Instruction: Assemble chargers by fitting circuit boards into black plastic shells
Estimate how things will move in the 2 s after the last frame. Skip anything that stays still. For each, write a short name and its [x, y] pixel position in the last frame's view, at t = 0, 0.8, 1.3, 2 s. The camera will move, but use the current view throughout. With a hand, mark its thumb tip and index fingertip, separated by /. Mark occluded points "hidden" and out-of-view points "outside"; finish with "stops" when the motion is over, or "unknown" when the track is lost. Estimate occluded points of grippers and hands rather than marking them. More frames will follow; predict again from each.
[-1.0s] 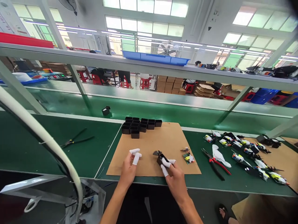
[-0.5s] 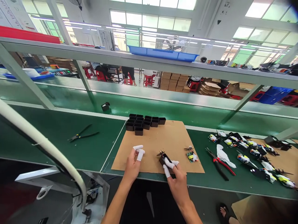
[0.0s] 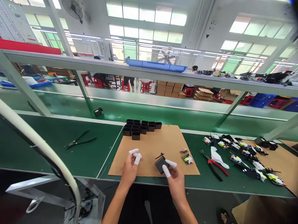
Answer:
black charger with plug cover: [161, 164] [173, 174] [177, 173] [175, 156]
right hand: [165, 165]/[164, 160] [178, 180]/[171, 173] [180, 182]/[173, 178] [177, 167]/[179, 160]

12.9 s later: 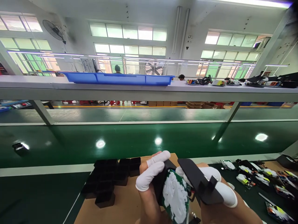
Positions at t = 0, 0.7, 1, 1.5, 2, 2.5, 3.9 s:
black plastic shell: hidden hidden [168, 177] [162, 171] [167, 163] [167, 161] [167, 173]
circuit board with plug cover: hidden [173, 191] [174, 178] [160, 156] hidden hidden hidden

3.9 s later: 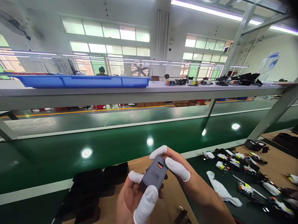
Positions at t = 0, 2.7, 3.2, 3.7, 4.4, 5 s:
black plastic shell: [154, 175] [128, 148] stops
black plastic shell: [88, 213] [88, 213] [88, 213] outside outside outside
circuit board with plug cover: hidden hidden [259, 200] outside outside outside

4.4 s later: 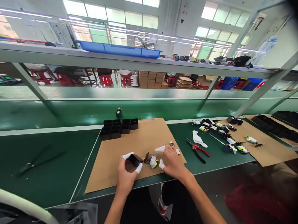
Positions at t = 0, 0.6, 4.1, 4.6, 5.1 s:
black plastic shell: [135, 161] [133, 161] hidden hidden [152, 200]
circuit board with plug cover: [153, 162] [157, 153] [160, 208] [157, 207] [157, 201]
right hand: [163, 163]/[155, 154] [156, 158]/[155, 154] outside/[168, 196] outside/[164, 193] [152, 220]/[157, 187]

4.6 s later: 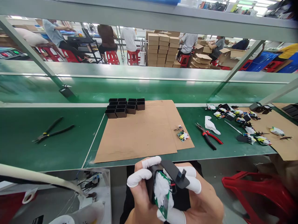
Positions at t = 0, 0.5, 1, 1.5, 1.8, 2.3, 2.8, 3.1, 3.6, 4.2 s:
black plastic shell: hidden [156, 182] [156, 179] [163, 170] [163, 168] [161, 167] [150, 144] [150, 138] [149, 137] [152, 138]
circuit board with plug cover: [162, 192] [162, 186] [155, 167] hidden hidden hidden hidden [150, 137] hidden hidden
right hand: [159, 208]/[172, 181] [156, 202]/[164, 172] [169, 193]/[172, 168] [171, 181]/[172, 158] [170, 174]/[169, 157] [170, 163]/[165, 155] [164, 149]/[162, 144] [150, 145]/[151, 134] [152, 142]/[147, 134] [154, 145]/[149, 138]

